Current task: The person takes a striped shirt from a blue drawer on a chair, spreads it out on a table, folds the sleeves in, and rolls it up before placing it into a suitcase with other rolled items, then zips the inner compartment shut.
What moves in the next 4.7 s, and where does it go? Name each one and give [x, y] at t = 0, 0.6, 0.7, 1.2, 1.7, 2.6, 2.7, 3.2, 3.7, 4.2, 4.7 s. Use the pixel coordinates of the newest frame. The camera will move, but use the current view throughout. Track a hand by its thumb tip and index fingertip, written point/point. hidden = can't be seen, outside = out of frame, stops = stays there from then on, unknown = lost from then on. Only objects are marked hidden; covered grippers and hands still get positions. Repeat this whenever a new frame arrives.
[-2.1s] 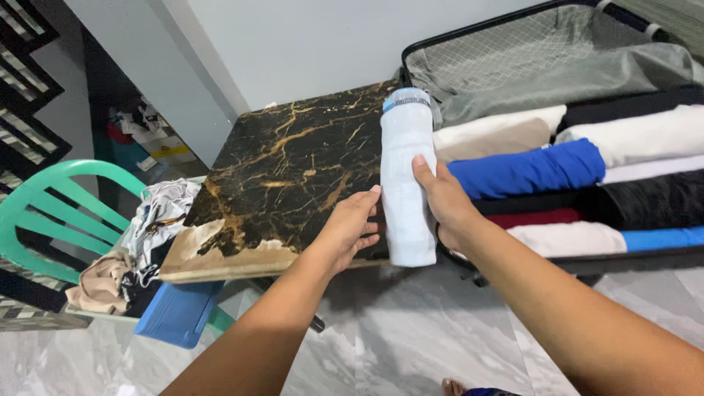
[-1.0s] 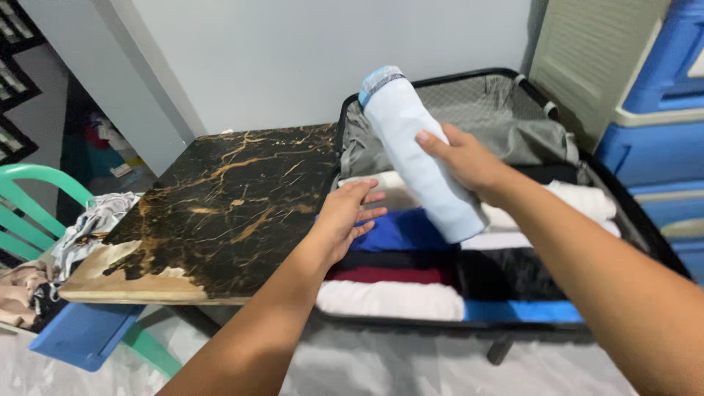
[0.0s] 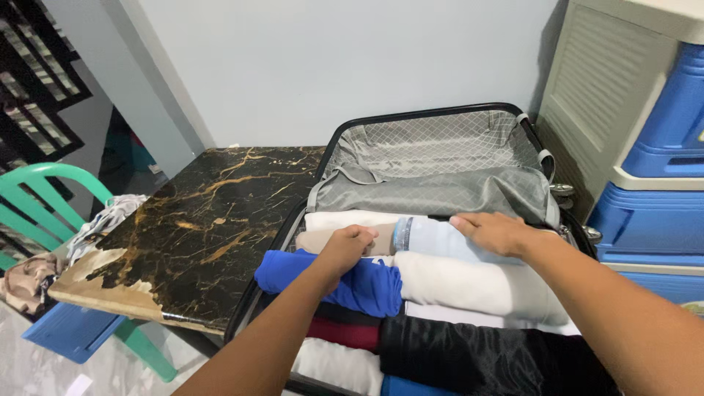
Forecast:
rolled pale blue garment: [473, 239] [497, 251] [494, 250] [409, 245] hidden hidden hidden hidden hidden hidden hidden
left hand: [372, 235]/[376, 240] [329, 243]/[334, 239] [306, 247]/[310, 243] [143, 278]/[153, 271] [13, 331]/[30, 323] [31, 294]/[43, 295] [36, 284]/[48, 284] [65, 260]/[75, 260] [72, 246]/[81, 252] [81, 254]/[90, 255] [86, 262]/[103, 254]
right hand: [452, 220]/[455, 215] [420, 219]/[426, 207] [394, 218]/[401, 207] [233, 239]/[247, 225] [142, 273]/[164, 258] [141, 240]/[159, 233] [139, 235]/[157, 229] [139, 222]/[157, 220] [125, 220]/[143, 217] [114, 224]/[130, 220] [103, 220]/[115, 217]

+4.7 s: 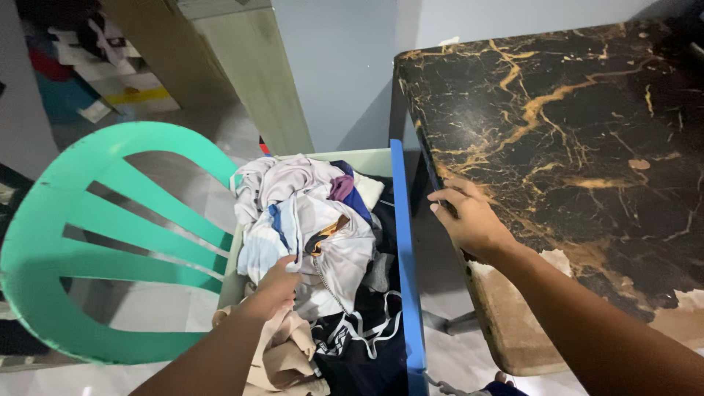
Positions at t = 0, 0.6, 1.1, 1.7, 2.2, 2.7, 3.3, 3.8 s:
blue and white striped shirt: [267, 242] [256, 236] [352, 228] [457, 163] [561, 191] [581, 194] [652, 185] [686, 183]
left hand: [299, 279]/[297, 259] [256, 261]/[263, 256] [338, 254]/[349, 246] [426, 167]/[417, 158] [466, 217]/[466, 222] [494, 223]/[486, 217] [517, 181]/[509, 191] [608, 175]/[575, 173]
right hand: [434, 208]/[433, 199] [392, 209]/[389, 199] [355, 213]/[353, 216] [495, 166]/[481, 148] [640, 202]/[690, 213] [615, 243]/[613, 219] [689, 152]/outside [602, 170]/[590, 171]

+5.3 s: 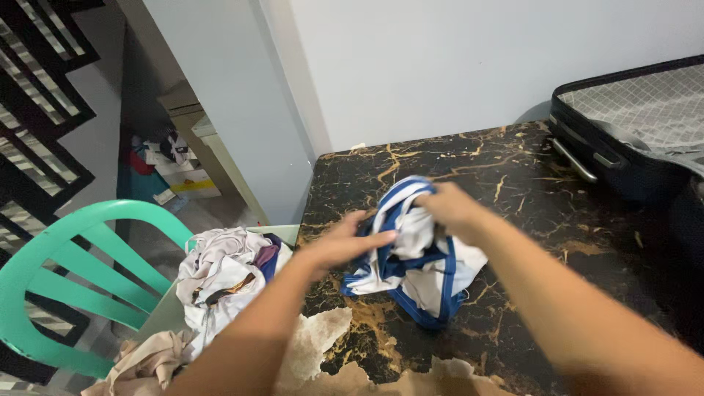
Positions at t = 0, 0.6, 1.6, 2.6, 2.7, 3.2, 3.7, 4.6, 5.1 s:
blue and white striped shirt: [418, 253] [405, 278] [406, 279] [408, 282] [408, 278] [406, 268] [388, 278] [437, 246] [431, 285]
left hand: [390, 242]/[360, 217] [342, 217]/[355, 218] [379, 268]/[381, 258] [354, 238]/[368, 239] [359, 238]/[376, 236] [329, 217]/[333, 211] [307, 264]/[292, 261] [380, 337]/[368, 332] [413, 229]/[403, 209]
right hand: [416, 201]/[416, 209] [405, 241]/[419, 216] [446, 211]/[431, 211] [431, 253]/[444, 243] [442, 245]/[456, 233] [430, 261]/[439, 227] [471, 225]/[457, 229] [524, 121]/[502, 119] [442, 195]/[426, 195]

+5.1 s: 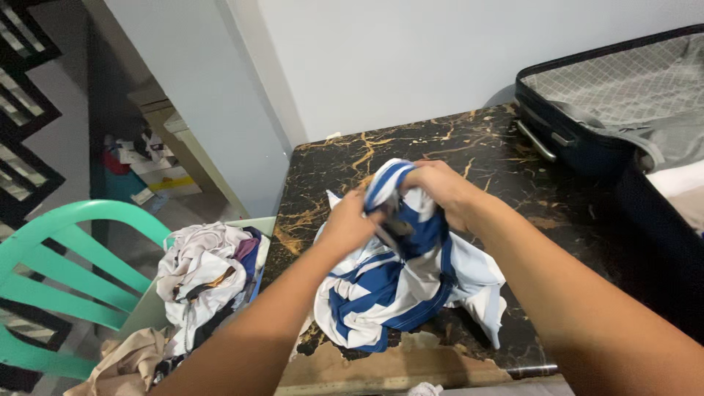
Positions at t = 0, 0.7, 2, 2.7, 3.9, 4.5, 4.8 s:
blue and white striped shirt: [403, 264] [376, 236] [364, 227] [364, 235] [360, 240] stops
left hand: [384, 212]/[375, 194] [240, 192]/[245, 182] [346, 173]/[349, 168] [334, 171]/[347, 171] [334, 194]/[344, 195] [344, 201]/[352, 200] [332, 191]/[349, 195]
right hand: [408, 177]/[394, 178] [500, 178]/[508, 163] [392, 145]/[392, 145] [386, 190]/[388, 180] [374, 181]/[367, 197] [378, 179]/[367, 193] [377, 194]/[374, 208]

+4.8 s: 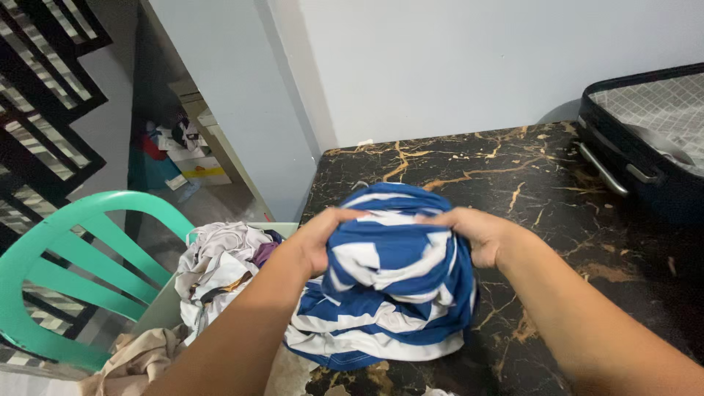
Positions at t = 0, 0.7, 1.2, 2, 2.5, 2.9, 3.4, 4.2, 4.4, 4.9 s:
blue and white striped shirt: [387, 275] [395, 273] [407, 270] [394, 268] [382, 254] [386, 274] [376, 283] [318, 272] [324, 273] [309, 279]
left hand: [365, 214]/[383, 219] [392, 215]/[385, 212] [403, 267]/[386, 263] [301, 184]/[306, 184] [193, 189]/[197, 192] [312, 224]/[315, 220] [373, 204]/[379, 200] [267, 158]/[280, 157] [299, 181]/[306, 175] [269, 217]/[278, 215]
right hand: [416, 223]/[411, 236] [418, 209]/[407, 211] [464, 178]/[457, 177] [432, 234]/[425, 198] [510, 202]/[518, 188] [464, 176]/[460, 181] [406, 214]/[386, 186] [418, 238]/[426, 230] [372, 279]/[394, 259] [347, 287]/[379, 264]

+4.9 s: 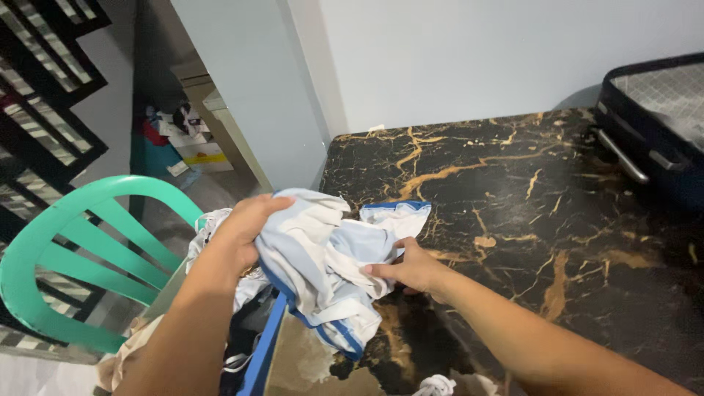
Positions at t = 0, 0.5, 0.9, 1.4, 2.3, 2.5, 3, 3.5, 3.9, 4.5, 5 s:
blue and white striped shirt: [328, 264] [327, 258] [381, 223] [401, 256] [395, 258] [397, 263] [404, 263] [374, 206] [387, 217] [386, 256] [382, 230]
left hand: [288, 200]/[296, 199] [232, 179]/[246, 174] [261, 217]/[279, 223] [313, 228]/[315, 227] [343, 167]/[349, 175] [407, 222]/[418, 196] [387, 218]/[393, 185] [306, 109]/[318, 90] [346, 201]/[350, 171] [361, 177]/[373, 166] [339, 153]/[357, 160]
right hand: [366, 272]/[395, 250] [451, 196]/[443, 191] [519, 215]/[509, 227] [479, 249]/[521, 238] [413, 233]/[424, 224] [440, 161]/[421, 195] [410, 195]/[414, 202] [394, 97]/[392, 108] [458, 81]/[432, 98] [399, 182]/[409, 163] [371, 194]/[394, 161]

